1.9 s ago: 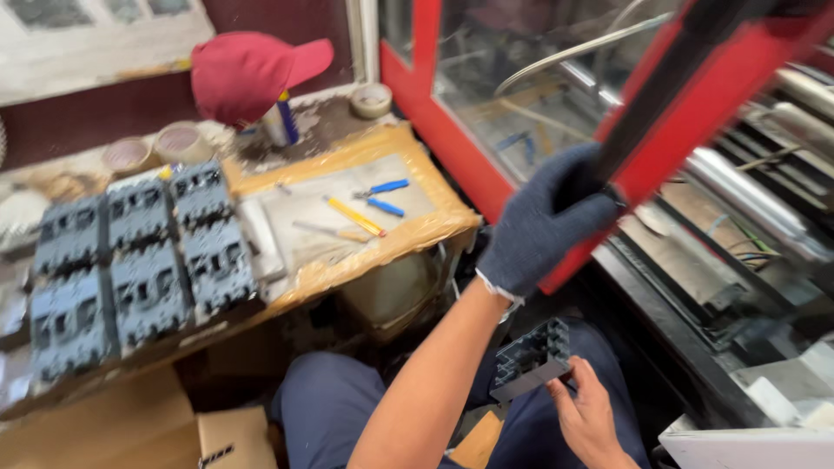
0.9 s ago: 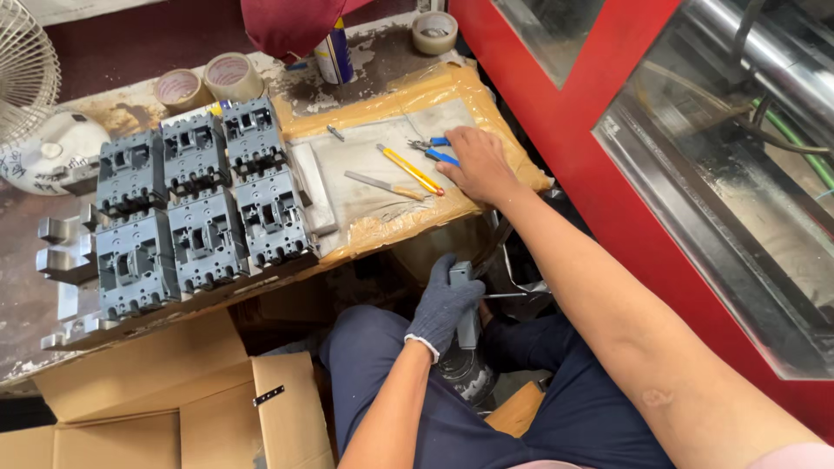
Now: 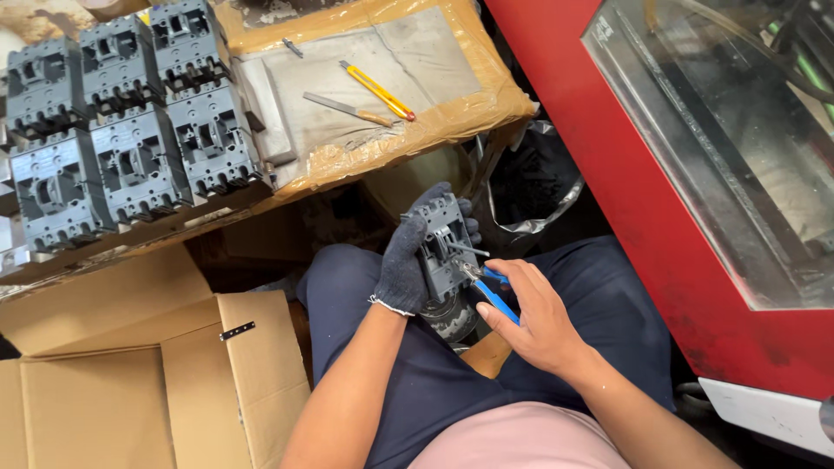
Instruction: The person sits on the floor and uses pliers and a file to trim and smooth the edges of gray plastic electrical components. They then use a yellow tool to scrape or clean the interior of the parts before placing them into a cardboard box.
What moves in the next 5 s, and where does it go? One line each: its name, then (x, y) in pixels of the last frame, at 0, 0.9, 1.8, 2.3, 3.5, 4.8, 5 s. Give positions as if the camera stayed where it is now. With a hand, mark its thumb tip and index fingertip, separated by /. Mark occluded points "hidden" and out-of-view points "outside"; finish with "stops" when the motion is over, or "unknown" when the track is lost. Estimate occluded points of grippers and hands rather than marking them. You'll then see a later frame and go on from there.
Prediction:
gray plastic breaker housing: (443, 246) (451, 244) (518, 296) (433, 238) (445, 223) (453, 220) (434, 198)
blue-handled cutting pliers: (490, 289) (500, 273) (536, 224) (498, 275) (530, 249) (435, 56) (435, 56)
flat metal file with tan handle: (348, 108) (348, 108) (348, 108) (348, 108) (348, 108) (392, 116) (482, 155)
left hand: (416, 220)/(444, 187) (445, 218)/(456, 187) (511, 268)/(531, 265) (409, 212)/(449, 205) (449, 212)/(435, 173) (457, 232)/(455, 223) (444, 215)/(447, 201)
right hand: (484, 308)/(491, 263) (492, 287)/(492, 262) (544, 237)/(529, 232) (493, 290)/(496, 258) (535, 234)/(525, 245) (409, 113)/(406, 99) (498, 174)/(486, 172)

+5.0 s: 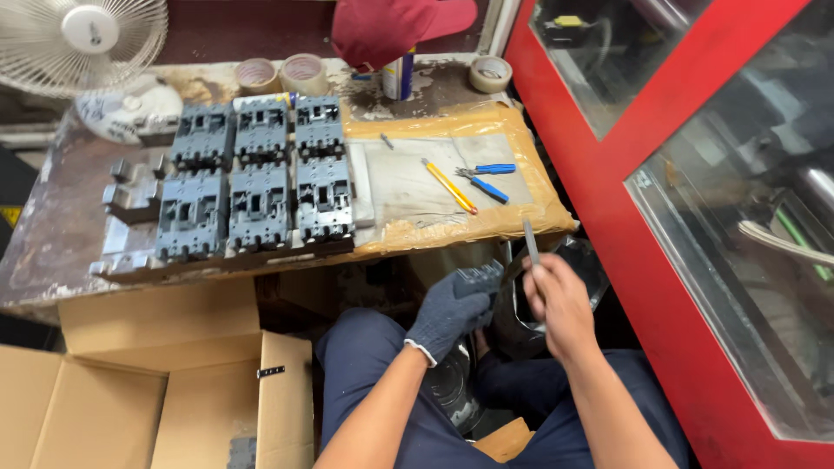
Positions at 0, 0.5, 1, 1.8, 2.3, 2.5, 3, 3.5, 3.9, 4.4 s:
gray plastic breaker housing: (480, 283) (449, 200) (455, 191) (513, 260) (545, 283) (456, 181) (449, 183) (444, 175) (446, 180) (467, 267)
flat metal file with tan handle: (533, 254) (510, 301) (467, 250) (543, 261) (597, 258) (572, 265) (472, 249) (444, 214) (447, 222) (516, 268)
left hand: (486, 299)/(489, 288) (460, 209)/(459, 190) (465, 206)/(464, 182) (527, 279)/(509, 238) (552, 307)/(550, 264) (474, 199)/(461, 169) (459, 192)/(454, 168) (453, 187)/(450, 165) (456, 187)/(449, 163) (475, 271)/(462, 248)
right hand: (537, 273)/(525, 270) (515, 305)/(505, 316) (471, 250)/(464, 264) (544, 266)/(536, 271) (587, 269)/(579, 272) (576, 268)/(563, 277) (480, 253)/(475, 270) (446, 214)/(442, 228) (449, 225)/(446, 238) (520, 284)/(514, 286)

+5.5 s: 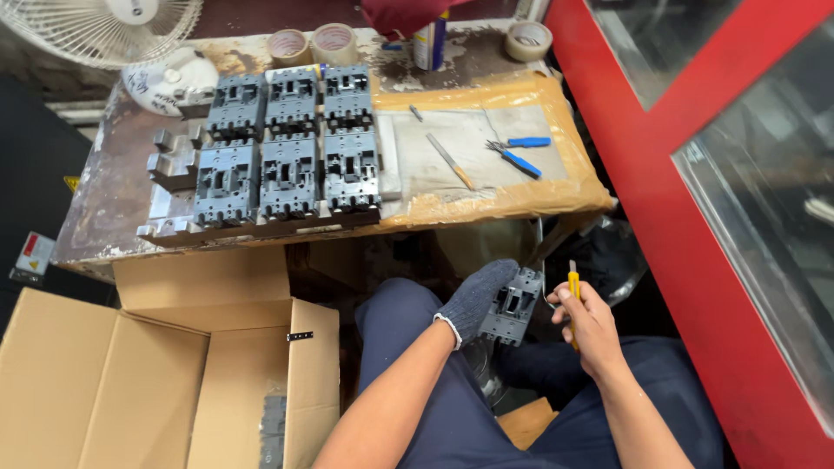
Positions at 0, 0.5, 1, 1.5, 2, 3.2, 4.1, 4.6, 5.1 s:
gray plastic breaker housing: (511, 306) (550, 316) (503, 284) (516, 287) (513, 292) (491, 301) (488, 302) (489, 287) (484, 287)
yellow utility knife: (575, 302) (596, 326) (570, 336) (539, 323) (523, 322) (518, 351) (509, 356) (525, 356) (501, 352)
left hand: (503, 278)/(516, 264) (517, 269)/(539, 279) (488, 274)/(518, 249) (506, 284)/(519, 251) (503, 288)/(518, 254) (463, 266)/(493, 259) (466, 269)/(485, 264) (461, 261)/(488, 248) (465, 265)/(488, 252)
right hand: (563, 288)/(555, 292) (564, 338)/(577, 320) (564, 347)/(558, 326) (533, 339)/(546, 347) (518, 341)/(535, 349) (515, 361)/(515, 354) (507, 368)/(507, 378) (512, 363)/(510, 353) (495, 370)/(500, 354)

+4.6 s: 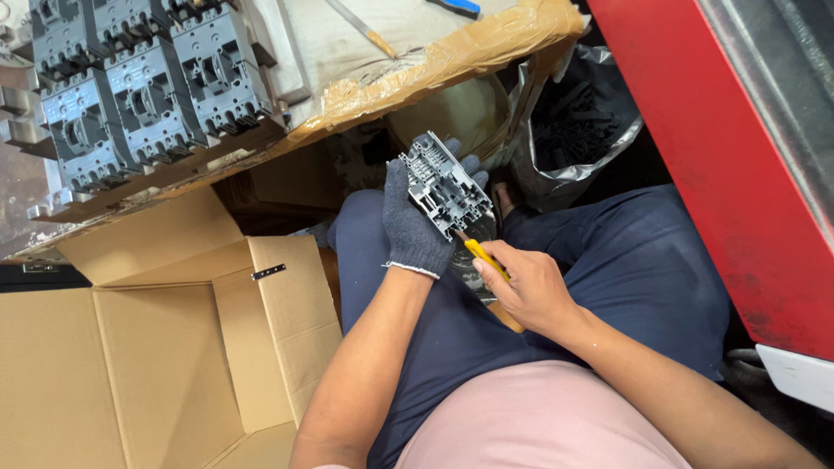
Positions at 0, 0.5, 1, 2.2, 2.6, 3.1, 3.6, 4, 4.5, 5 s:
gray plastic breaker housing: (440, 186) (436, 187) (437, 192) (456, 192) (476, 239) (477, 206) (468, 206) (475, 213) (465, 204) (460, 212)
yellow utility knife: (485, 257) (461, 256) (500, 226) (524, 225) (553, 212) (562, 191) (491, 229) (485, 231) (511, 256) (493, 263)
left hand: (397, 165)/(431, 139) (405, 167)/(434, 144) (395, 168)/(427, 147) (414, 176)/(453, 135) (441, 175)/(512, 180) (446, 202)/(487, 140) (431, 193)/(471, 145) (454, 210)/(477, 158) (422, 180)/(464, 138) (426, 184)/(456, 149)
right hand: (477, 265)/(476, 253) (465, 274)/(469, 255) (504, 240)/(505, 215) (499, 240)/(502, 217) (523, 243)/(522, 206) (563, 199)/(543, 196) (491, 244)/(513, 254) (487, 248)/(507, 254) (518, 265)/(513, 254) (495, 272)/(495, 260)

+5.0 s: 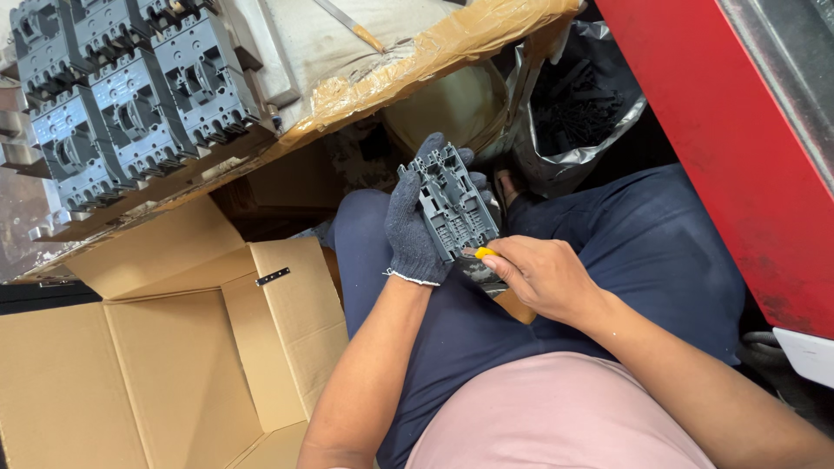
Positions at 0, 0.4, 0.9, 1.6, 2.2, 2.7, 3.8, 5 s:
gray plastic breaker housing: (448, 203) (442, 197) (442, 200) (440, 190) (450, 202) (449, 202) (458, 199) (108, 134)
yellow utility knife: (485, 253) (483, 267) (504, 234) (515, 217) (502, 236) (494, 259) (535, 225) (624, 203)
left hand: (410, 176)/(440, 138) (401, 173)/(428, 139) (406, 175)/(432, 138) (408, 174)/(422, 134) (414, 177)/(444, 147) (417, 175)/(431, 144) (422, 194)/(445, 121) (44, 112)/outside
right hand: (487, 262)/(487, 249) (493, 274)/(483, 262) (510, 246)/(495, 221) (517, 225)/(500, 218) (502, 242)/(498, 229) (490, 256)/(484, 256) (511, 235)/(509, 207) (616, 205)/(609, 194)

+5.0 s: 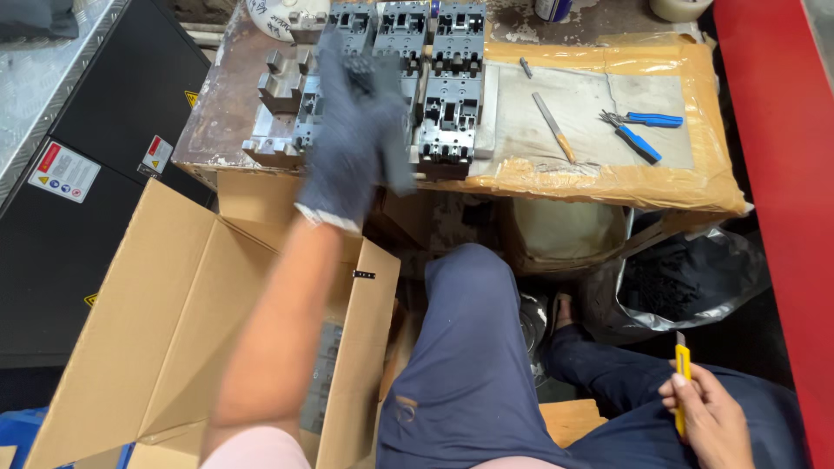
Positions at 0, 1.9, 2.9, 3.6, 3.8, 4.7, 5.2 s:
gray plastic breaker housing: (382, 117) hidden (310, 15) hidden hidden hidden hidden
gray plastic breaker housing: (310, 115) (310, 115) (557, 291) (548, 378) (562, 369) (591, 254) (607, 341)
yellow utility knife: (683, 382) (622, 352) (638, 280) (570, 140) stops
clear plastic bag: hidden hidden hidden hidden hidden (640, 348) (619, 367)
right hand: (678, 379)/(672, 366) (623, 361)/(624, 351) (641, 282)/(635, 266) (553, 224)/(554, 215) (528, 219)/(530, 209) (641, 338)/(622, 327) (633, 355)/(592, 342)

